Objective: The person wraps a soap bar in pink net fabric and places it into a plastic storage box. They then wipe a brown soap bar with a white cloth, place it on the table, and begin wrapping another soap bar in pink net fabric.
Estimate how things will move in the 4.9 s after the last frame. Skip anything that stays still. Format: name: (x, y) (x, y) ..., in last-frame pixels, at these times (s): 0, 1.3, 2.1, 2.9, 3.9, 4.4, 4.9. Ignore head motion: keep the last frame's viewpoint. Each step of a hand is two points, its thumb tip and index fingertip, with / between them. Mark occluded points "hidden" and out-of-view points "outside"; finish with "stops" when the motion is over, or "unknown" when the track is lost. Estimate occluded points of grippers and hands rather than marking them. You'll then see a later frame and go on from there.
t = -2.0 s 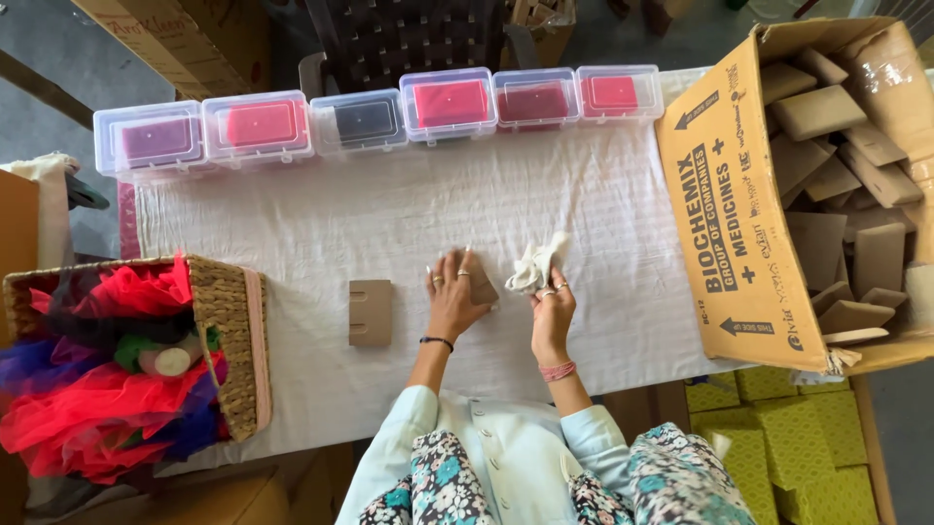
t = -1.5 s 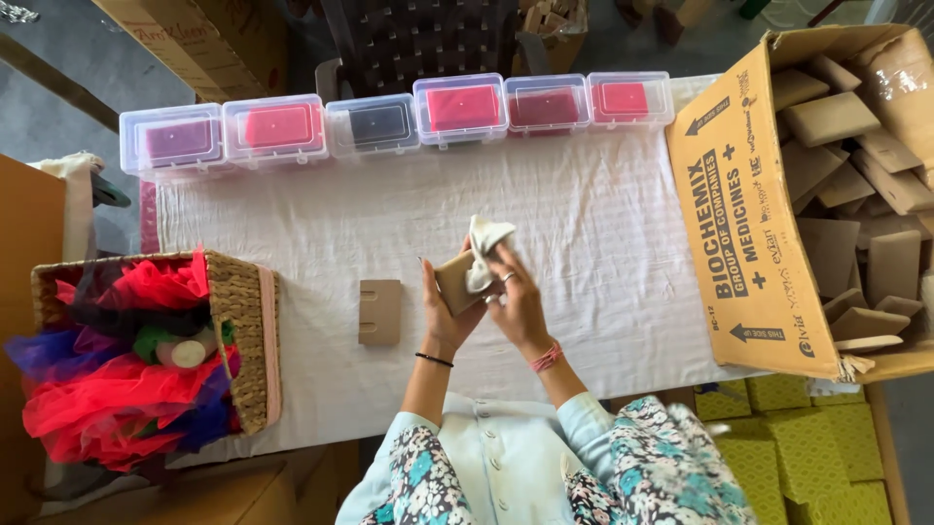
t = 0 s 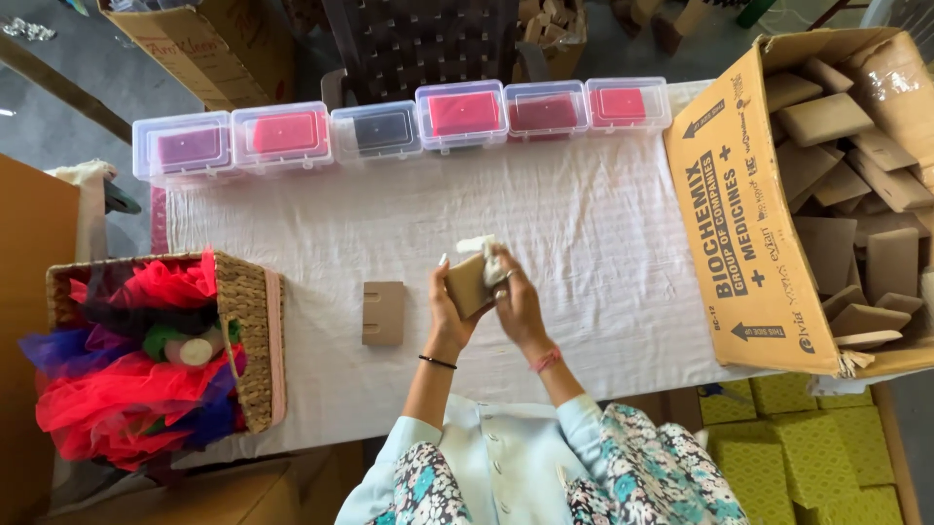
white cloth: (486, 257) (469, 249) (483, 265) (462, 274) (462, 246) (462, 276) (441, 276)
flat brown rectangular bar: (470, 286) (458, 290) (474, 294) (468, 303) (466, 294) (486, 274) (461, 283)
left hand: (441, 265)/(477, 258) (427, 265)/(467, 250) (442, 266)/(484, 260) (446, 276)/(466, 266) (436, 260)/(473, 245) (428, 262)/(478, 248) (403, 271)/(460, 253)
right hand: (504, 288)/(497, 252) (491, 286)/(475, 261) (506, 280)/(491, 248) (487, 294)/(483, 274) (490, 293)/(471, 267) (476, 311)/(455, 284) (480, 321)/(458, 302)

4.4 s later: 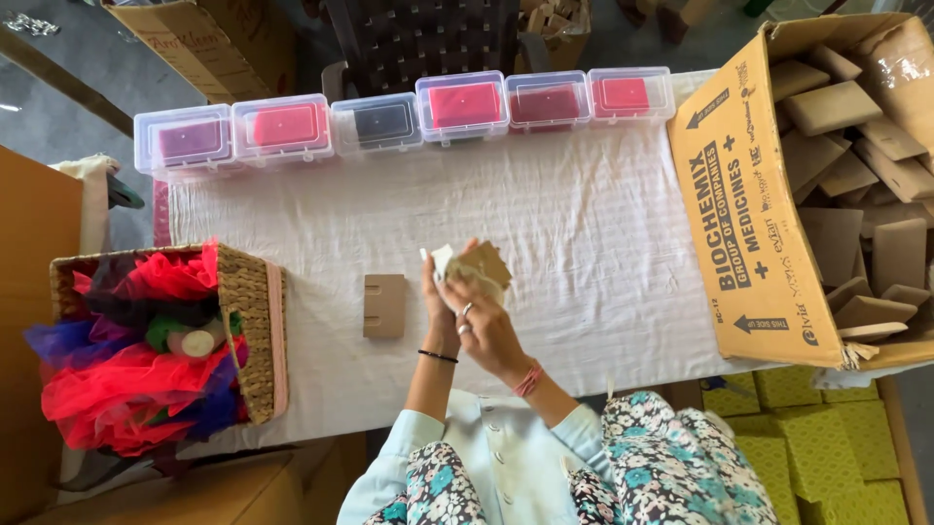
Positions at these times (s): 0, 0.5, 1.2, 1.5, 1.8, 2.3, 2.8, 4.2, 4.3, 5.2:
white cloth: (458, 271) (438, 272) (450, 259) (459, 270) (513, 267) (502, 272) (482, 253) (513, 259) (524, 276) (526, 293)
flat brown rectangular bar: (483, 270) (458, 279) (487, 276) (475, 311) (483, 292) (505, 311) (477, 290) (438, 275) (418, 268) (391, 301)
left hand: (425, 258)/(475, 244) (400, 267)/(457, 249) (448, 265)/(473, 267) (472, 286)/(477, 296) (467, 279)/(483, 272) (490, 287)/(501, 296) (457, 274)/(468, 274) (420, 268)/(426, 261) (412, 268)/(408, 260) (376, 318)/(377, 302)
right hand: (473, 306)/(451, 280) (477, 317)/(455, 298) (481, 300)/(461, 272) (498, 295)/(473, 271) (526, 267)/(515, 254) (511, 266)/(513, 265) (507, 295)/(489, 268) (542, 270)/(526, 246) (551, 283)/(536, 259) (547, 288)/(534, 278)

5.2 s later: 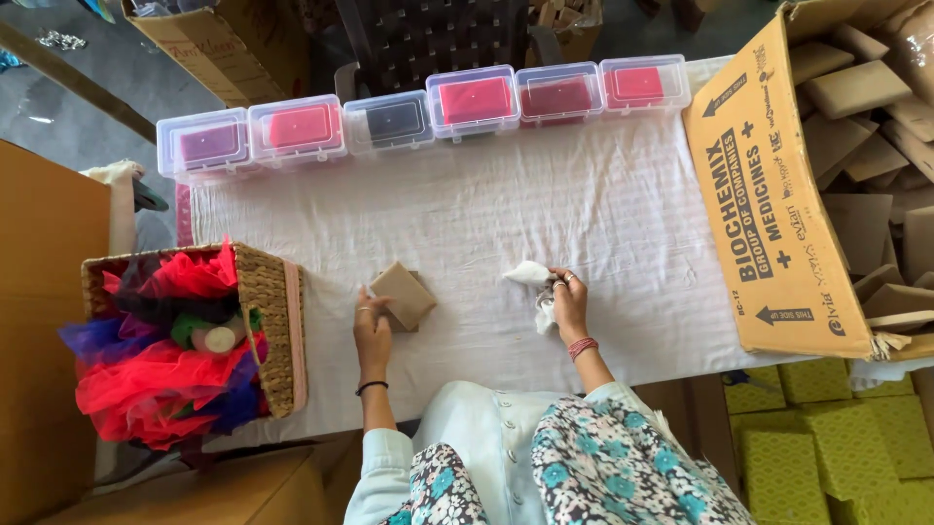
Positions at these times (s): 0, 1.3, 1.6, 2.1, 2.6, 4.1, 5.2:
white cloth: (537, 287) (488, 289) (491, 291) (454, 237) (479, 257) (495, 245) (514, 293)
flat brown rectangular bar: (401, 295) (459, 247) (460, 259) (460, 274) hidden (482, 276) (504, 272)
notched brown rectangular bar: (404, 303) (453, 251) (453, 263) hidden hidden hidden (499, 273)
left hand: (387, 312)/(388, 296) (425, 235)/(461, 219) (426, 241)/(446, 221) (438, 251)/(469, 241) (459, 254)/(488, 250) (472, 260)/(492, 255) (490, 272)/(507, 267)
right hand: (557, 282)/(545, 271) (465, 286)/(482, 251) (467, 299)/(481, 268) (452, 301)/(446, 258) (470, 277)/(467, 240) (495, 243)/(490, 215) (487, 321)/(517, 241)

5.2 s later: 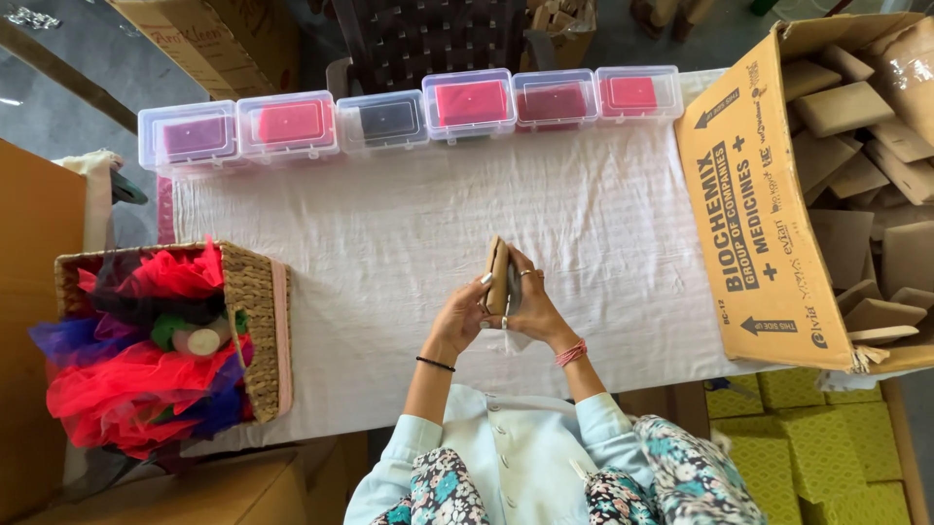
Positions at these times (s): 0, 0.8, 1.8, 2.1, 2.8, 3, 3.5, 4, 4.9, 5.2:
white cloth: (514, 303) (520, 278) (553, 299) (579, 291) (561, 232) stops
flat brown rectangular bar: (498, 277) (503, 278) (447, 247) stops
notched brown rectangular bar: (493, 279) (500, 279) (447, 251) stops
pink net fabric piece: hidden hidden hidden hidden (122, 387) (122, 387) (121, 381) (136, 375) (167, 332) (173, 317)
left hand: (485, 278)/(500, 272) (488, 290)/(485, 283) (429, 277)/(414, 279) (414, 297)/(405, 293) (196, 388)/(179, 381) (206, 379)/(175, 371) (165, 397)/(152, 403) (168, 437)/(169, 427) (289, 388)/(283, 386) (209, 356)/(169, 347)
right hand: (481, 327)/(510, 247) (483, 319)/(519, 248) (557, 289)/(584, 272) (602, 285)/(616, 263) (535, 339)/(545, 314) (520, 355)/(529, 326) (520, 378)/(526, 350) (548, 382)/(553, 358) (297, 382)/(279, 363) (304, 398)/(282, 389)

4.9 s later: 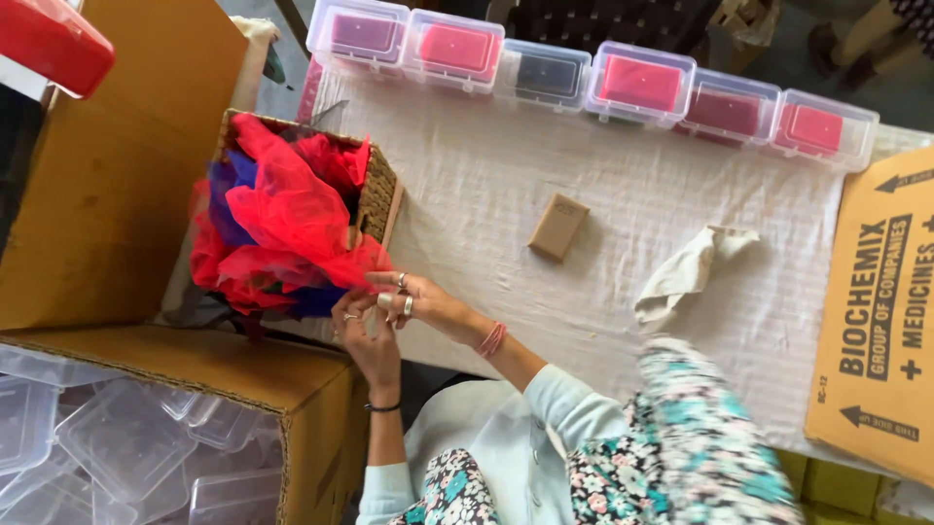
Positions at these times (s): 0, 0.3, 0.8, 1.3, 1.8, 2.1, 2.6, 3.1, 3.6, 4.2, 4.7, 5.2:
pink net fabric piece: (296, 209) (305, 197) (422, 270) (580, 337) (586, 331) (580, 345) (559, 354) (569, 308) (558, 325) (540, 253) (491, 241) (491, 233)
left hand: (376, 303)/(370, 299) (323, 246)/(294, 224) (290, 217)/(262, 203) (294, 227)/(270, 214) (569, 338)/(568, 278) (535, 343)/(536, 322) (557, 314)/(572, 289) (551, 289)/(543, 274) (508, 299)/(501, 286) (515, 236)/(479, 211) (479, 251)/(440, 214) (501, 277)/(471, 230)
right hand: (389, 301)/(374, 276) (389, 318)/(369, 301) (518, 327)/(508, 325) (656, 337)/(658, 327) (613, 334)/(625, 312) (656, 317)/(669, 298) (604, 312)/(598, 282) (626, 277)/(614, 267) (632, 297)/(620, 275) (573, 221)/(595, 185) (591, 244)/(599, 235) (529, 212)/(581, 203)

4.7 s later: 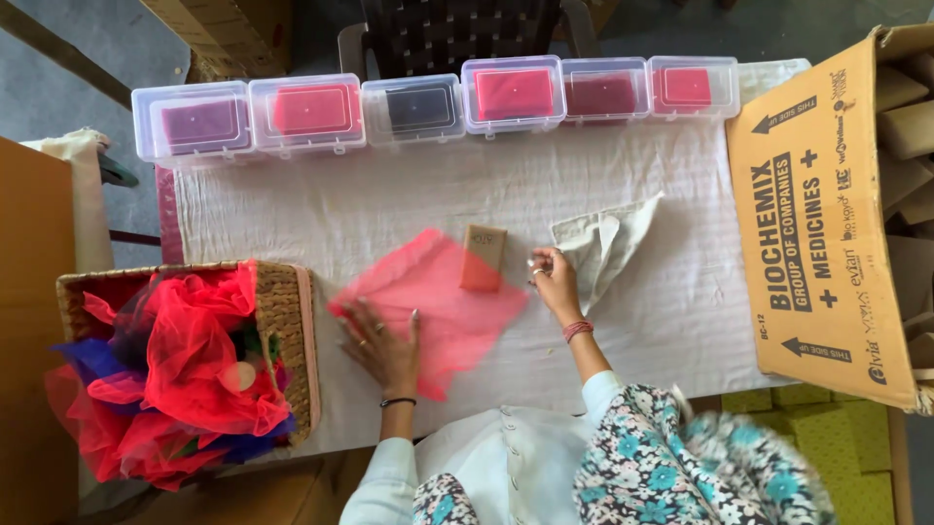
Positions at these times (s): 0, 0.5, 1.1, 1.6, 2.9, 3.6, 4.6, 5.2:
flat brown rectangular bar: (483, 257) (485, 249) (488, 249) (546, 256) (520, 283) (561, 291) (483, 314) (483, 314)
notched brown rectangular bar: (483, 260) (485, 252) (488, 252) (545, 259) (520, 284) (559, 293) (482, 317) (482, 317)
pink net fabric piece: (430, 306) (428, 301) (436, 307) (454, 289) (452, 280) (478, 289) stops
left hand: (423, 314)/(369, 295) (454, 335)/(408, 301) (462, 338)/(433, 299) (498, 303)/(459, 260) (441, 300)/(389, 286) (440, 295)/(411, 289) (425, 329)/(391, 325) (429, 320)/(406, 324)
right hand: (530, 264)/(534, 251) (460, 257)/(507, 232) (471, 267)/(509, 235) (534, 270)/(565, 231) (515, 271)/(520, 243) (545, 294)/(571, 263) (511, 286)/(536, 260) (568, 316)/(567, 314)

